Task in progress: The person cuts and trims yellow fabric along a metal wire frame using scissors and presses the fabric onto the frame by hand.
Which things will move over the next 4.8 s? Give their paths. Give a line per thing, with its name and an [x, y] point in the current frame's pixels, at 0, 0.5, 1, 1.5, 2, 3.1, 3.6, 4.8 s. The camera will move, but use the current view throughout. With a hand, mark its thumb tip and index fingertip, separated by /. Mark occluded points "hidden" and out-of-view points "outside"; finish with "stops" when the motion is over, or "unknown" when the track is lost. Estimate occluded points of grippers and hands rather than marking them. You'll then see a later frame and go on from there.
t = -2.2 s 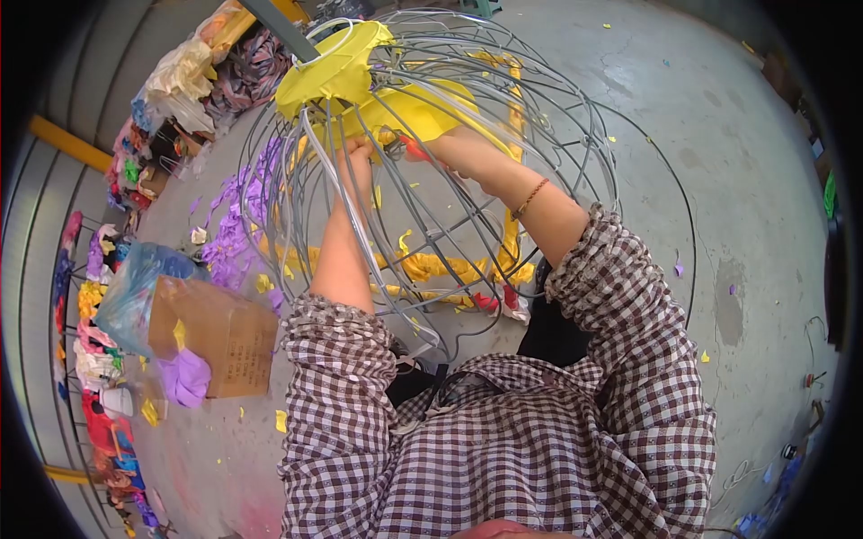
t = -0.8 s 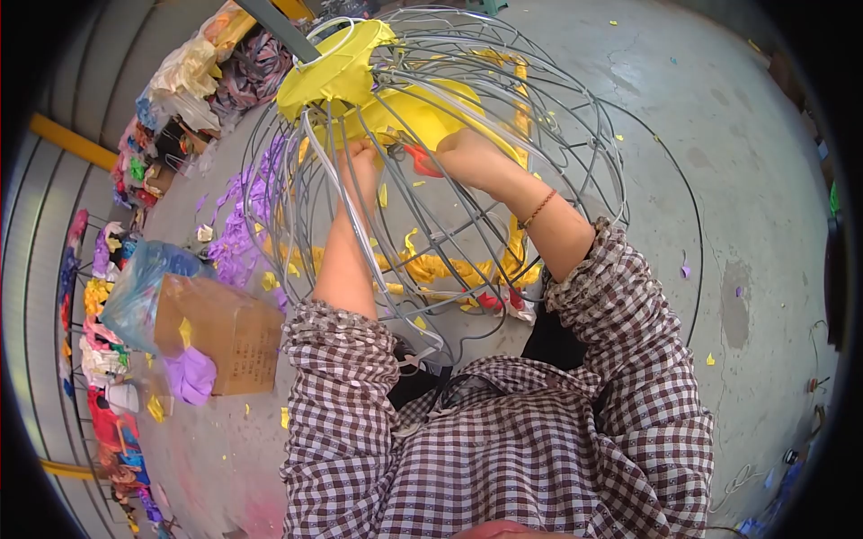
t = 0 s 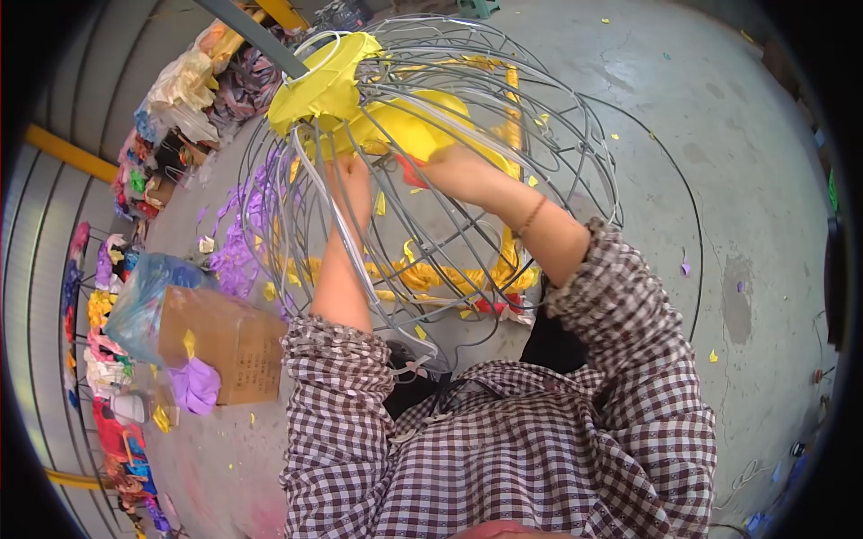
red-handled scissors: [409, 167] [486, 221] [563, 231] [529, 240] [524, 240] [523, 238] [515, 238] [518, 243]
round metal wire frame: [427, 189] [414, 196] [399, 163] [385, 171] [405, 163] [404, 187] [388, 211] [417, 229]
left hand: [358, 156]/[361, 174] [343, 170]/[348, 178] [359, 297]/[352, 301] [399, 272]/[403, 238] [345, 110]/[364, 45] [346, 124]/[349, 67] [385, 184]/[382, 181] [358, 162]/[373, 144]
right hand: [406, 172]/[438, 191] [510, 244]/[526, 238] [544, 265]/[549, 248] [514, 263]/[519, 243] [516, 257]/[522, 243] [515, 258]/[529, 251] stops

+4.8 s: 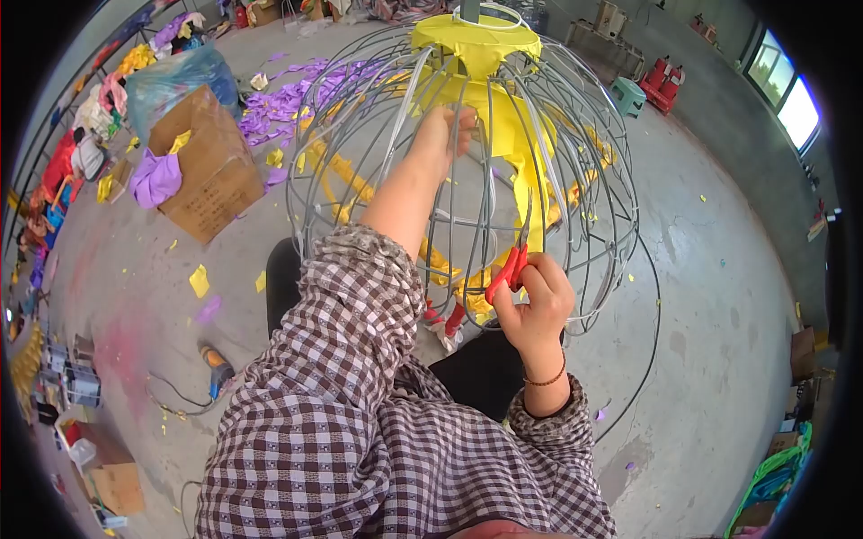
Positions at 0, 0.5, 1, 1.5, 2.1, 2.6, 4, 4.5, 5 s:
red-handled scissors: [514, 264] [514, 261] [514, 264] [533, 280] [288, 279] [324, 105] [454, 355] [433, 249] [428, 226]
round metal wire frame: [462, 182] [455, 177] [448, 175] [427, 186] [413, 171] [488, 53] [580, 206] [556, 115] [523, 103]
left hand: [447, 113]/[469, 112] [450, 111]/[471, 108] [453, 105]/[472, 110] [454, 118]/[463, 132] [284, 232]/[330, 263] [281, 67]/[314, 86] [423, 293]/[490, 330] [378, 209]/[456, 251] [387, 196]/[454, 233]
right hand: [501, 276]/[515, 281] [499, 276]/[514, 281] [498, 278]/[513, 283] [505, 291]/[517, 287] [448, 366]/[440, 364] [417, 381]/[410, 379] [687, 194]/[675, 186] [561, 143]/[555, 125] [566, 129]/[562, 127]

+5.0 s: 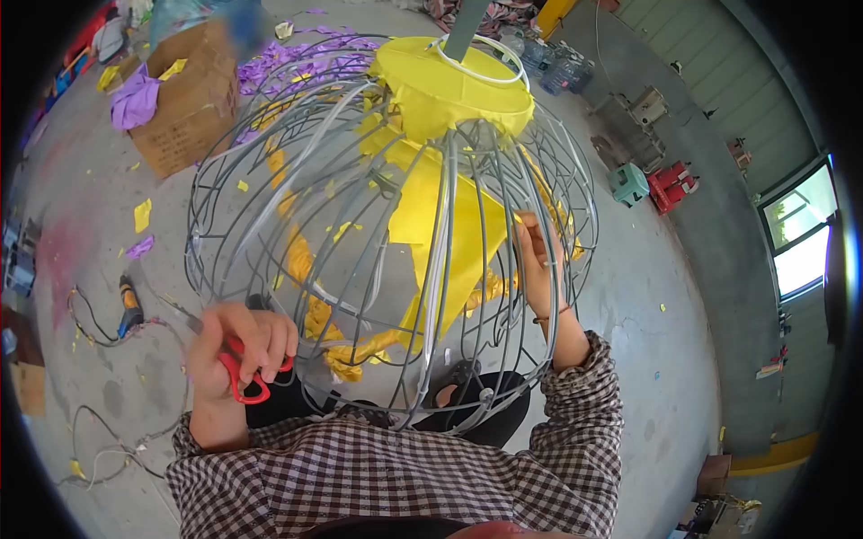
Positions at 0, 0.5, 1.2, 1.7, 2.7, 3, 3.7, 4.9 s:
red-handled scissors: [229, 353] [219, 359] [218, 373] [234, 359] [247, 334] [254, 333] [272, 323] [236, 300]
round metal wire frame: [394, 236] [360, 230] [353, 243] [445, 234] [410, 231] [390, 231] [417, 231] [333, 227]
yellow fabric piece: [448, 226] [453, 233] [459, 238] [470, 242] [465, 232] [463, 228] [464, 226] [453, 216]
left hand: [198, 306]/[258, 366] [196, 326]/[259, 378] [188, 329]/[238, 381] [189, 320]/[238, 376] [199, 300]/[234, 358] [206, 305]/[248, 365] [229, 288]/[260, 347] [209, 282]/[248, 340]
right hand: [513, 230]/[512, 225] [521, 264]/[521, 259] [521, 216]/[536, 203] [516, 184]/[527, 170] [511, 188]/[517, 181] [507, 182]/[516, 186] [508, 180]/[516, 177] [506, 166]/[512, 152]

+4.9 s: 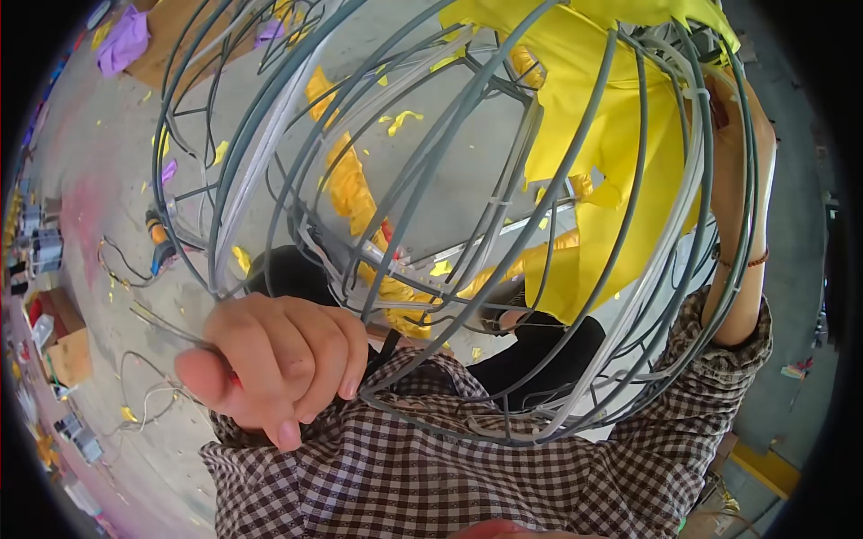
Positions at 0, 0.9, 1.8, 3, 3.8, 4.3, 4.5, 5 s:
red-handled scissors: [229, 371] [267, 376] hidden [274, 373] [272, 374] [267, 385] [258, 385] [269, 385]
round metal wire frame: [452, 202] [538, 178] hidden [579, 179] [570, 162] [555, 196] [546, 210] [562, 250]
yellow fabric piece: [604, 141] [616, 152] [626, 161] [647, 182] [682, 170] [664, 170] [664, 170] [666, 181]
left hand: [164, 362]/[275, 438] [176, 308]/[260, 405] unknown
right hand: [687, 91]/[695, 75] [727, 319]/[746, 301] [728, 226]/[717, 197] [757, 245]/[734, 246] [724, 339]/[733, 354] [682, 355]/[690, 332] [620, 323]/[624, 271] [600, 253]/[631, 202]

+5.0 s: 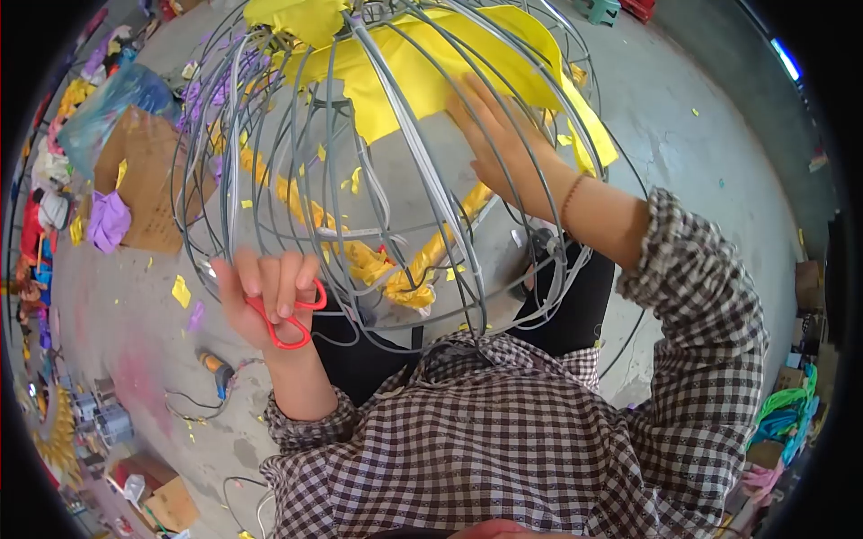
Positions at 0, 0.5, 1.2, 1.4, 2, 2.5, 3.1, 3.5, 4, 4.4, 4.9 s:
red-handled scissors: [267, 307] [264, 309] [247, 313] [255, 313] [272, 315] [268, 312] [266, 307] [272, 308] [270, 301] stops
round metal wire frame: [388, 148] [339, 201] [284, 203] [316, 176] [371, 148] [377, 135] [391, 117] [389, 123] [393, 143] stops
yellow fabric piece: [458, 67] [429, 75] [426, 58] [444, 56] [453, 70] [458, 64] [458, 64] [462, 69] [453, 64] stops
right hand: [479, 147]/[451, 98] [414, 97]/[399, 52] [453, 82]/[431, 53] [456, 83]/[438, 49] [481, 110]/[457, 74] [630, 101]/[629, 71] [495, 22]/outside [462, 40]/[450, 13] [470, 36]/[468, 39] [470, 36]/[461, 35] [464, 33]/[473, 43]

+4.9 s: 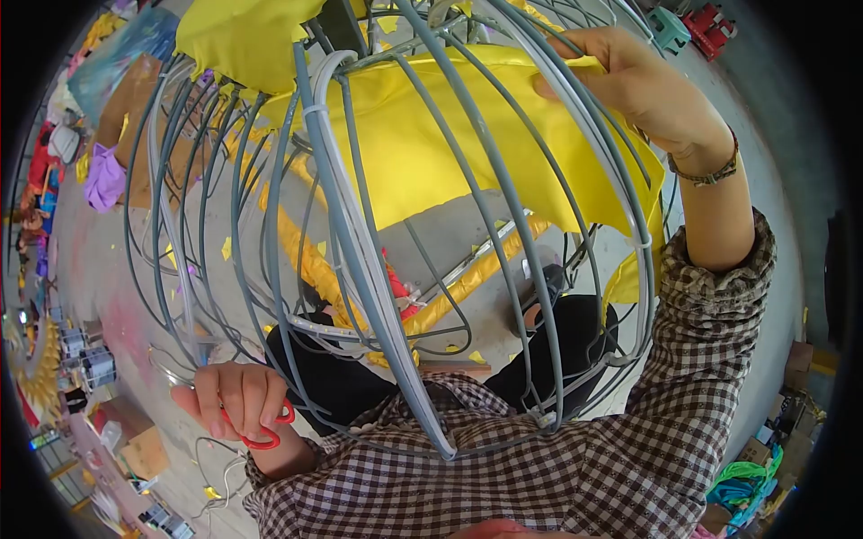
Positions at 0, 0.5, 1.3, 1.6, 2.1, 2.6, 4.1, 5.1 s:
red-handled scissors: [232, 412] [230, 419] [225, 428] [229, 429] [231, 428] [230, 432] [230, 488] [649, 48]
round metal wire frame: [388, 216] [363, 218] [256, 379] [253, 399] [243, 403] [242, 403] [251, 387] [277, 306]
yellow fabric piece: [492, 139] [471, 140] [461, 157] [469, 148] [494, 130] [492, 134] [490, 145] [490, 145]
left hand: [170, 380]/[212, 428] [172, 384]/[216, 434] [188, 369]/[220, 429] [186, 368]/[216, 427] [192, 372]/[222, 429] [193, 374]/[225, 434] [169, 422]/[225, 479] [202, 141]/[220, 104]
right hand: [530, 82]/[538, 93] [590, 83]/[585, 39] [443, 295]/[440, 273] [454, 251]/[444, 235] [413, 187]/[398, 167] [414, 203]/[399, 179] outside unknown

